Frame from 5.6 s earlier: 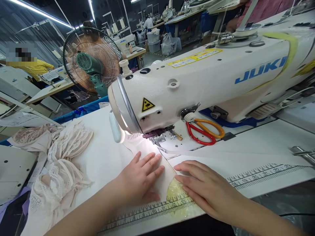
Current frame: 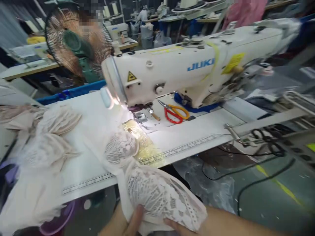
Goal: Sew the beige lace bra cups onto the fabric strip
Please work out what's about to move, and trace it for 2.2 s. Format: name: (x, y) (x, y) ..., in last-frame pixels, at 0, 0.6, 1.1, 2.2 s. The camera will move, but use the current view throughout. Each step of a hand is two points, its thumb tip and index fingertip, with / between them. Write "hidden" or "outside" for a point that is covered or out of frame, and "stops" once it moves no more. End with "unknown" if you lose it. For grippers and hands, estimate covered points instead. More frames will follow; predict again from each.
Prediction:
right hand: (168, 219)/(156, 219) (152, 211)/(142, 214) unknown

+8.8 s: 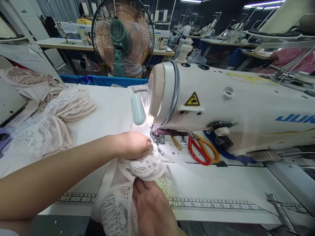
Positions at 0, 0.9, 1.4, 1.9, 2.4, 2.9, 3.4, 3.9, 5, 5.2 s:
beige lace bra piece: (133, 176) (131, 166) (122, 172) (122, 176) (123, 163) (123, 154) (125, 146) (125, 151) (135, 152) (135, 152)
right hand: (151, 197)/(136, 158) (148, 179)/(137, 154) (168, 171)/(159, 158) (163, 168)/(159, 172) (163, 168)/(156, 166) (164, 168)/(156, 165) (164, 168)/(156, 164) (148, 189)/(149, 162) (156, 163)/(152, 150) (156, 163)/(152, 150)

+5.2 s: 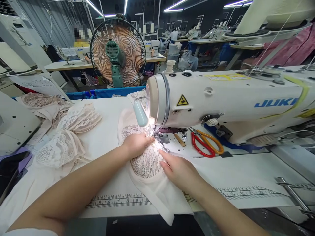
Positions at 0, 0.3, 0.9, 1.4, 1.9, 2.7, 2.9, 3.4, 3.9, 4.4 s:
beige lace bra piece: (144, 154) (144, 153) (142, 150) (144, 150) (144, 146) (148, 145) (148, 145) (149, 143) (148, 138) (147, 134)
left hand: (149, 142)/(153, 140) (149, 141)/(153, 141) (143, 137)/(149, 136) (141, 171)/(139, 143) (137, 152)/(138, 131) (150, 178)/(152, 159) (153, 185)/(156, 161) (154, 173)/(155, 151) (152, 159)/(156, 148) (157, 163)/(159, 160)
right hand: (164, 161)/(159, 150) (164, 161)/(159, 150) (163, 156)/(159, 148) (174, 168)/(163, 162) (168, 160)/(159, 148) (172, 173)/(164, 169) (176, 186)/(165, 182) (179, 184)/(169, 181) (173, 170)/(171, 174) (168, 162)/(161, 157)

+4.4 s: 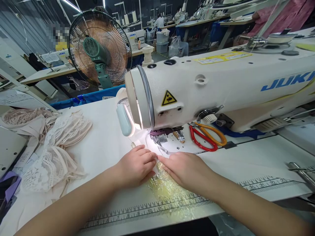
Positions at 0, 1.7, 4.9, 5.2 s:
beige lace bra piece: (140, 138) hidden (124, 98) (124, 98)
beige lace bra piece: (54, 151) (54, 151) hidden (144, 221)
right hand: (167, 165)/(159, 160) (161, 165)/(157, 154) unknown

